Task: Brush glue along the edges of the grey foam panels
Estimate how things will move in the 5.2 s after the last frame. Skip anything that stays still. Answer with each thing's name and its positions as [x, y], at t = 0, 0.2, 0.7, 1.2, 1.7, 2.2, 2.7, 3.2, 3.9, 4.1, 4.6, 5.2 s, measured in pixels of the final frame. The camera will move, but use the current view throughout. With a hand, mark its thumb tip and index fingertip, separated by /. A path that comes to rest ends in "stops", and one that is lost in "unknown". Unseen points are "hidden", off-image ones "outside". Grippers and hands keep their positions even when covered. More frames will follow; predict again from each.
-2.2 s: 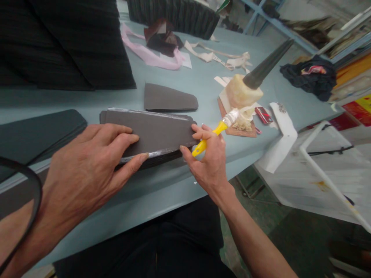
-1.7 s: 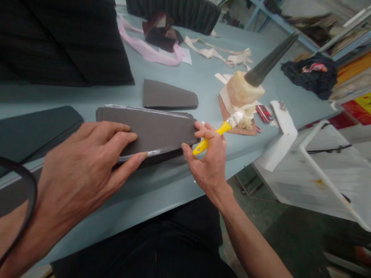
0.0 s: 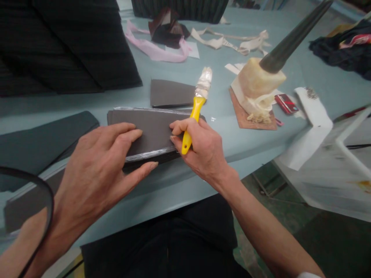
left hand: [147, 159]/[143, 134] [160, 170]/[162, 135] [159, 178]/[160, 142] [125, 189]/[103, 147] [136, 187]/[127, 156] [135, 198]/[120, 157] [103, 185]/[105, 193] [104, 189]/[110, 175] [162, 187]/[156, 158] [172, 187]/[168, 159] [143, 193]/[132, 163] [144, 194]/[133, 166]

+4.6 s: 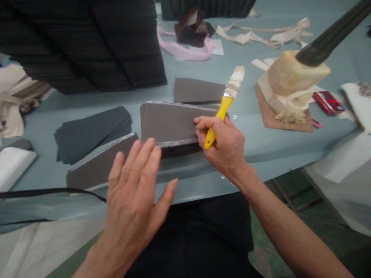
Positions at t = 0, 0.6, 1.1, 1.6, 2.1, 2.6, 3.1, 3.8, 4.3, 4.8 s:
left hand: [168, 177]/[163, 147] [168, 178]/[162, 151] [172, 174]/[168, 149] [195, 170]/[193, 143] [197, 176]/[190, 146] [156, 180]/[146, 150] [189, 171]/[188, 145] [141, 167]/[130, 150] [131, 149]/[128, 161] [141, 104]/[144, 98]

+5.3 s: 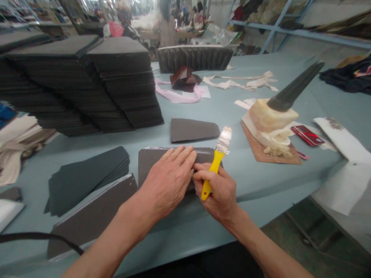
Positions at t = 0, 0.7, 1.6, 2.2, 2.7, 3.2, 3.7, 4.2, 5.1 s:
left hand: [188, 172]/[196, 155] [184, 172]/[181, 152] [186, 171]/[186, 152] [155, 170]/[147, 150] [170, 173]/[166, 153] [181, 174]/[174, 152] [192, 176]/[185, 153] [178, 174]/[171, 150] [135, 162]/[130, 148]

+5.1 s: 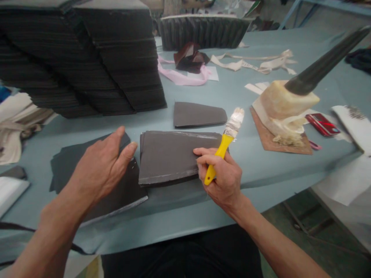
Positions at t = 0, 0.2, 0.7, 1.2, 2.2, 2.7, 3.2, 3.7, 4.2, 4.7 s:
yellow-handled glue brush: [224, 144] [224, 144] [224, 146] [225, 145] [223, 147] [224, 146] [224, 145] [225, 144] [223, 144] [246, 153]
left hand: [136, 145]/[131, 131] [144, 136]/[146, 121] [118, 110]/[138, 122] [139, 107]/[142, 114] [140, 136]/[150, 136] [153, 129]/[155, 134] [155, 123]/[153, 130] [141, 114]/[138, 130] [173, 157]/[179, 153] [171, 156]/[179, 153]
right hand: [202, 160]/[197, 164] [201, 160]/[196, 164] [200, 161]/[196, 165] [200, 161]/[196, 164] [200, 161]/[196, 165] [201, 161]/[196, 165] [200, 160]/[196, 164] [202, 160]/[197, 164] [204, 159]/[197, 163] [210, 163]/[211, 162]

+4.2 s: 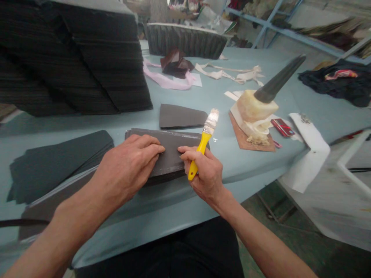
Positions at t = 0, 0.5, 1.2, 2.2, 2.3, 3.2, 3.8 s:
yellow-handled glue brush: [203, 143] [222, 150] [224, 155] [218, 152] [219, 154] [171, 135] [245, 134]
left hand: [157, 156]/[164, 153] [156, 155]/[163, 153] [153, 156]/[164, 152] [151, 154]/[163, 153] [152, 155]/[163, 154] [152, 160]/[156, 160] [148, 159]/[164, 156]
right hand: [187, 157]/[180, 161] [193, 161]/[193, 159] [192, 164]/[198, 160] [192, 166]/[195, 159] [191, 166]/[195, 159] [139, 148]/[138, 139] [220, 136]/[224, 133]

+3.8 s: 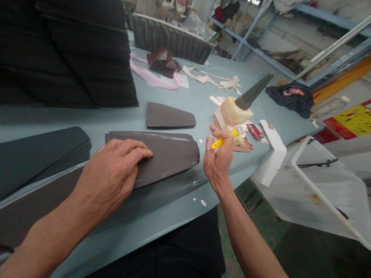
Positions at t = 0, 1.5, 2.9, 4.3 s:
yellow-handled glue brush: [229, 137] [178, 129] [190, 133] [157, 126]
right hand: [208, 138]/[211, 135] [175, 149]/[164, 150] [177, 154]/[175, 154] [152, 147]/[146, 149]

